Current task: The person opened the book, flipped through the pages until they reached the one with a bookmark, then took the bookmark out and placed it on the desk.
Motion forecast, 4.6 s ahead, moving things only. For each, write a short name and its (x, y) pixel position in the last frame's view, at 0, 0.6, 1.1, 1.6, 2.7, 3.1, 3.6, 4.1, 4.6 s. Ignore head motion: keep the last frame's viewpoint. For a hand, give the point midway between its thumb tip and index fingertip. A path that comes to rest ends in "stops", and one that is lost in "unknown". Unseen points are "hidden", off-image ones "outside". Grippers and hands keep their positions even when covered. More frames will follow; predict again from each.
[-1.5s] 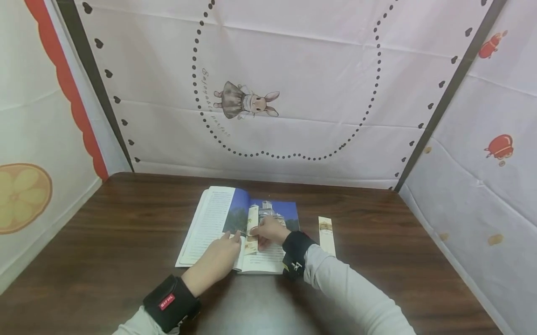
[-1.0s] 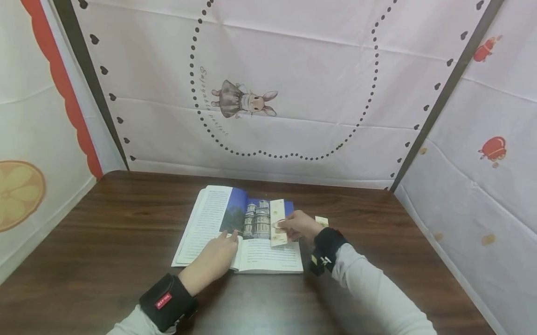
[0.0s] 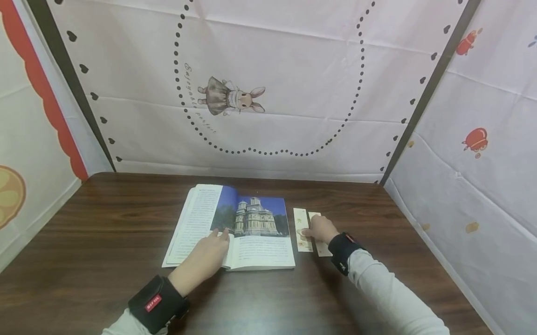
left hand: (216, 241) (215, 241) (222, 247) (228, 252) (189, 212) (204, 229) (220, 253) (228, 249) (225, 241)
right hand: (296, 231) (270, 239) (266, 255) (263, 231) (267, 253) (268, 253) (268, 249) (251, 222) (241, 220)

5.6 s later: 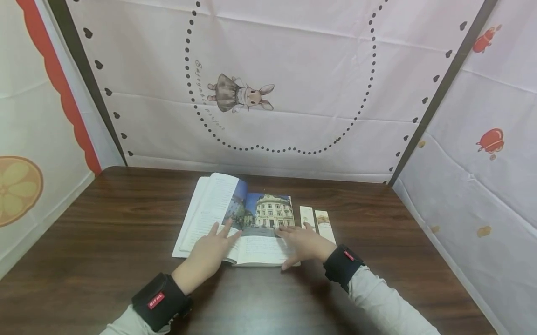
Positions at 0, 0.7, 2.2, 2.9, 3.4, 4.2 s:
left hand: (220, 240) (229, 244) (216, 229) (222, 244) (224, 241) (234, 249)
right hand: (268, 247) (272, 250) (269, 235) (274, 248) (280, 243) (264, 222)

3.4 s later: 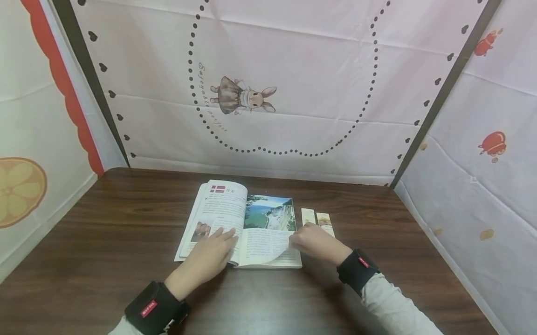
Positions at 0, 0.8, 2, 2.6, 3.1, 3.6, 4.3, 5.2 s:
left hand: (226, 242) (236, 251) (229, 238) (228, 243) (230, 243) (242, 250) (225, 235) (211, 217)
right hand: (282, 245) (266, 224) (273, 251) (275, 251) (275, 240) (265, 225) (266, 222) (271, 252)

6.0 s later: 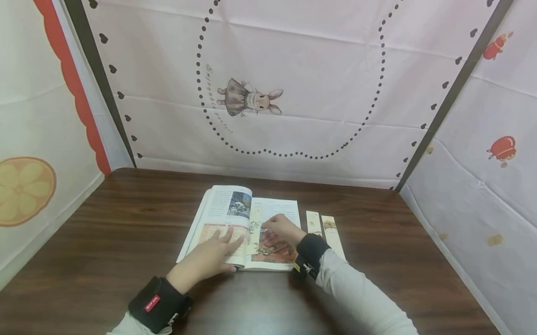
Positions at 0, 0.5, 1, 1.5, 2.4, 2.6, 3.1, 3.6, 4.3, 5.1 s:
cream bookmark with floral print: (254, 234) (254, 233) (284, 229) (341, 236) (343, 237) (343, 233) (340, 238) (338, 232) stops
left hand: (229, 252) (229, 252) (228, 251) (228, 251) (227, 251) (227, 251) (228, 252) (228, 249) (237, 246) (230, 236)
right hand: (251, 227) (248, 230) (278, 227) (333, 236) (333, 238) (336, 233) (330, 237) (276, 252) (273, 241) (265, 219)

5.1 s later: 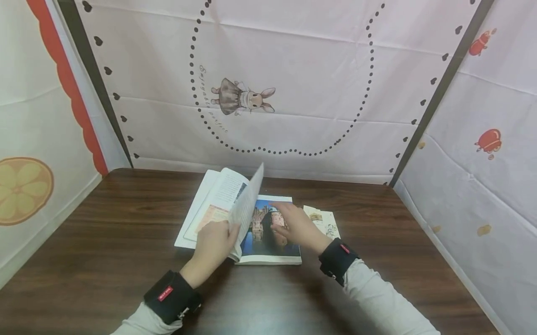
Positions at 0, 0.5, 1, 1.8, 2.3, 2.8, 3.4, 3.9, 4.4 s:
left hand: (226, 231) (202, 220) (225, 242) (233, 239) (227, 237) (205, 213) (229, 240) (231, 238) (240, 246)
right hand: (260, 215) (267, 247) (267, 246) (264, 230) (250, 203) (271, 244) (270, 248) (274, 242) (259, 219)

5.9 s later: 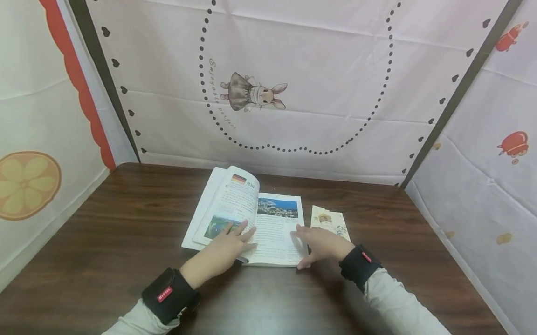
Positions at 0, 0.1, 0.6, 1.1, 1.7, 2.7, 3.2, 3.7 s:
right hand: (284, 248) (285, 248) (282, 226) (282, 217) (279, 247) (280, 249) (281, 239) (274, 231)

